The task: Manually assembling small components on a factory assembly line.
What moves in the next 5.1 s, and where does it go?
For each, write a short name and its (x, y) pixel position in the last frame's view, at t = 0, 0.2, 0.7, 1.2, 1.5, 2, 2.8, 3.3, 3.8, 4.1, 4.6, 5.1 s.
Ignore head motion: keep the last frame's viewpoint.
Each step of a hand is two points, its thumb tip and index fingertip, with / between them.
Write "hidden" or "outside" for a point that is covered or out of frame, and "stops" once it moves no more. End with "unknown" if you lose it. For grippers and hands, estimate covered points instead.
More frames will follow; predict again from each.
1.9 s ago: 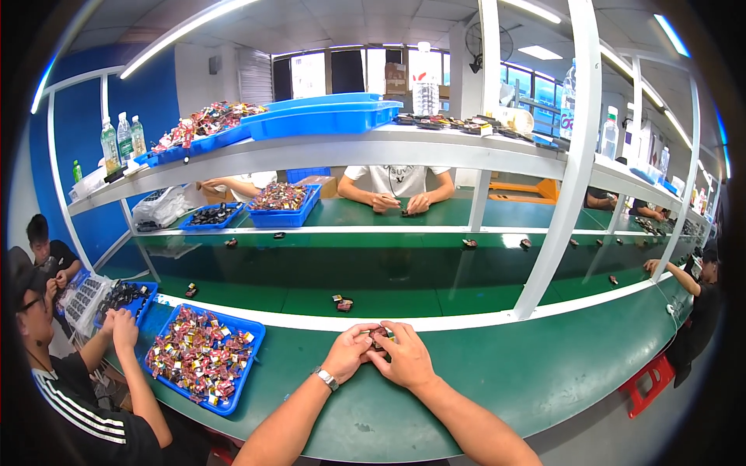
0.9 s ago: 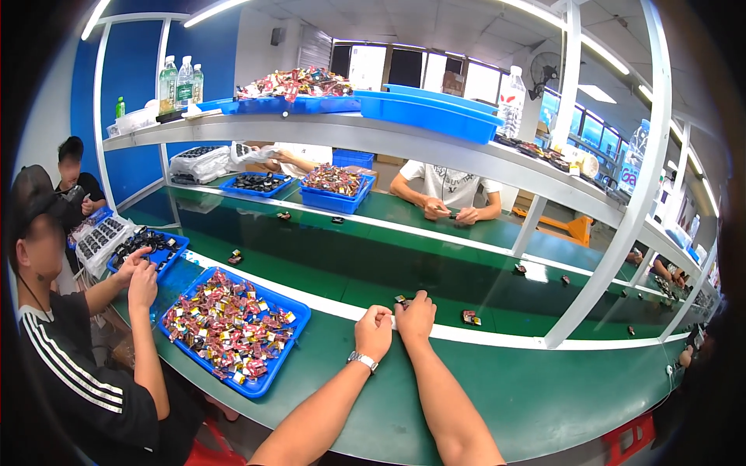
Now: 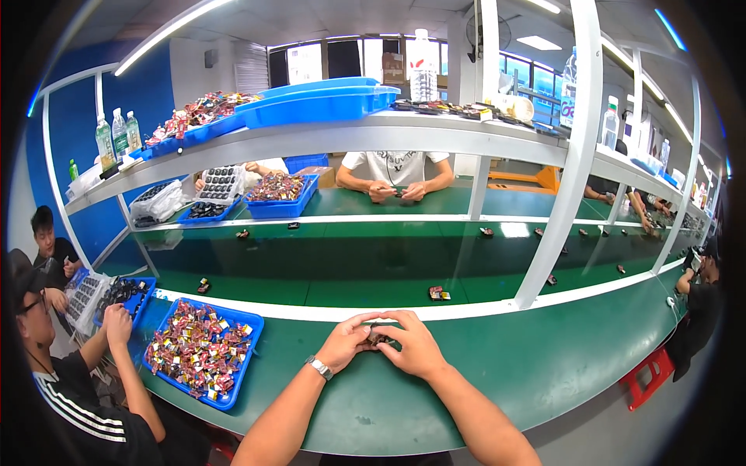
left hand: (369, 328)/(380, 316) (371, 332)/(380, 324) (376, 340)/(383, 326) (377, 337)/(382, 329) (374, 334)/(378, 326) (368, 330)/(376, 324) (367, 328)/(372, 322) (362, 329)/(367, 323) (358, 329)/(362, 322) (354, 327)/(359, 320) (358, 327)/(364, 322) (361, 330)/(365, 323)

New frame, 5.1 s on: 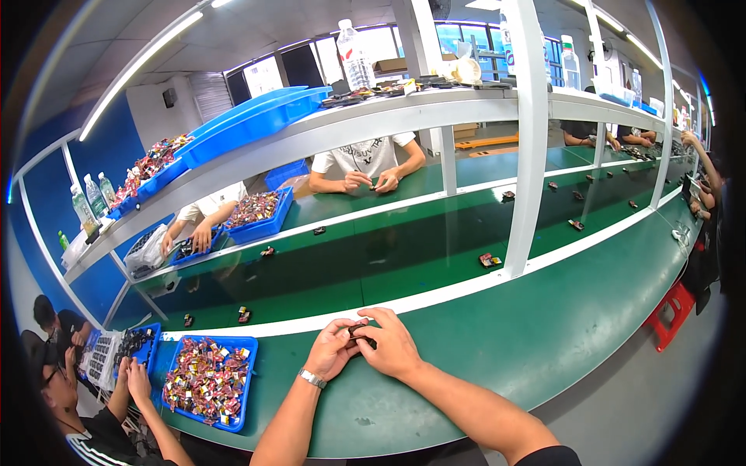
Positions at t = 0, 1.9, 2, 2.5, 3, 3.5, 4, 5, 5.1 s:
small black housing with red circuit board: (358, 332) (364, 327) (366, 331) (362, 332) (367, 334) (371, 340) (368, 331) stops
left hand: (347, 332)/(352, 324) (355, 327)/(362, 318) (354, 328)/(360, 319) (355, 328)/(361, 318) (359, 331)/(363, 328) (363, 333)/(363, 331) (360, 331)/(366, 321) (354, 331)/(357, 322) (353, 331)/(357, 322)

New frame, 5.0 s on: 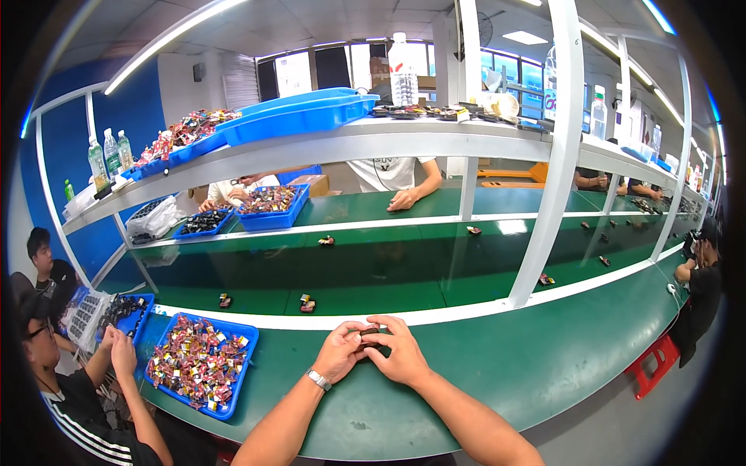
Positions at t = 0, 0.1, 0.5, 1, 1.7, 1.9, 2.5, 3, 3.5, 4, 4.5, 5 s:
small black housing with red circuit board: (369, 333) (372, 334) (368, 334) (371, 338) (373, 338) (374, 339) (375, 342) (371, 343) (371, 342) (371, 344) (374, 340) (392, 347)
left hand: (359, 336)/(364, 328) (359, 335)/(363, 328) (359, 335)/(362, 326) (360, 335)/(364, 326) (365, 336)/(367, 328) (364, 337)/(366, 332) (369, 344)/(373, 342) (367, 344)/(373, 341) (368, 348)/(371, 345) (368, 348)/(372, 345) (365, 343)/(369, 340) (361, 343)/(362, 343)
right hand: (369, 347)/(366, 339) (371, 347)/(367, 339) (370, 345)/(365, 337) (375, 340)/(373, 334) (379, 345)/(379, 339) (380, 348)/(379, 342) (379, 350)/(377, 346) (378, 352)/(377, 348) (376, 352)/(375, 348) (376, 354)/(375, 350) (378, 350)/(378, 346) (392, 342)/(391, 340)

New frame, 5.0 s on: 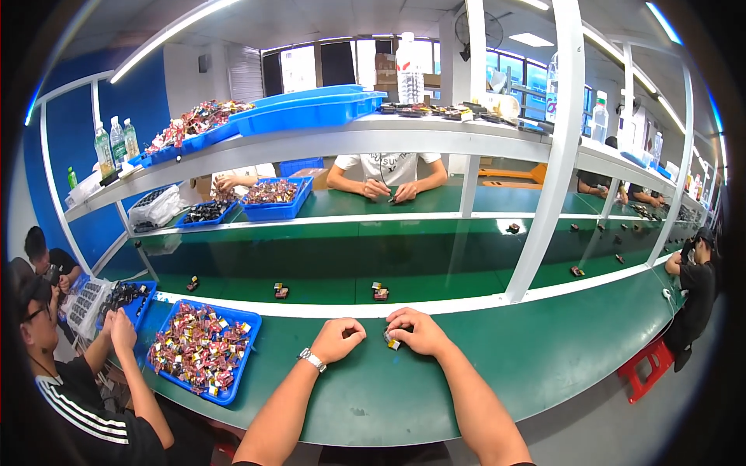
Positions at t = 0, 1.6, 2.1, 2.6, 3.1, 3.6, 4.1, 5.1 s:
small black housing with red circuit board: (392, 338) (392, 330) (400, 329) (416, 124) hidden hidden hidden hidden
small black housing with red circuit board: (380, 292) (380, 292) (380, 292) (380, 292) (380, 292) (414, 291) (369, 342) (371, 332)
left hand: (362, 333)/(363, 334) (378, 106)/(380, 100) (323, 305)/(323, 305) (326, 310)/(327, 311) (328, 311)/(328, 312) (326, 312)/(327, 313) (361, 328)/(372, 332) (369, 334)/(375, 321)
right hand: (392, 334)/(391, 331) (390, 320)/(392, 319) (395, 317)/(395, 316) (417, 112)/(420, 116) (450, 173)/(445, 165) (414, 297)/(427, 281) (371, 354)/(365, 327) (377, 329)/(375, 322)

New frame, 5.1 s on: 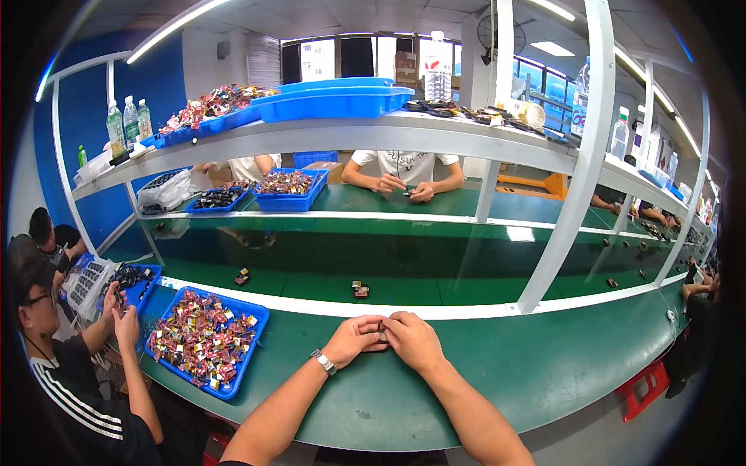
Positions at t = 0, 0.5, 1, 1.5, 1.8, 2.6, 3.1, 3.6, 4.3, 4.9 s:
right hand: (389, 330)/(387, 322) (388, 330)/(387, 323) (388, 337)/(386, 331) (434, 150)/(432, 127) (430, 123)/(427, 121) (317, 47)/(325, 37) (432, 310)/(431, 307) (392, 342)/(393, 335) (389, 343)/(388, 339) (384, 343)/(383, 337)

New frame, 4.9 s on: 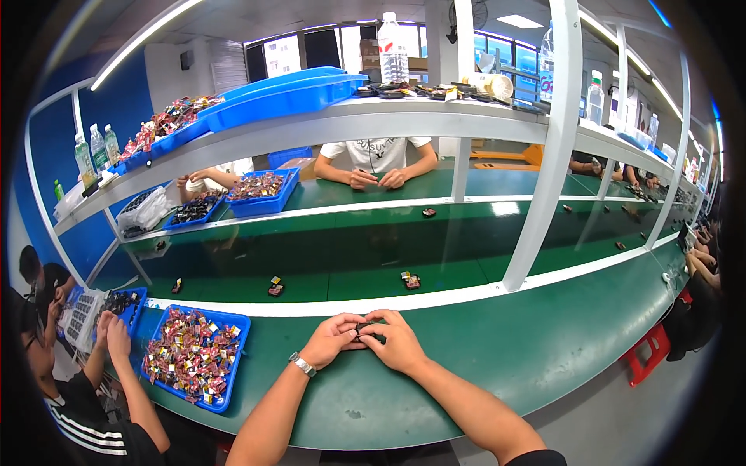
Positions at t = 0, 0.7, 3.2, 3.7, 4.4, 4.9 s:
small black housing with red circuit board: (362, 330) (364, 328) (362, 330) (363, 330) (402, 283) (412, 282)
small black housing with red circuit board: (411, 282) (411, 282) (411, 282) (411, 282) (411, 282) (471, 272)
right hand: (366, 339)/(364, 333) (365, 336)/(361, 328) (368, 331)/(370, 329) (360, 337)/(361, 323) (405, 286)/(410, 268) (476, 276)/(491, 264)

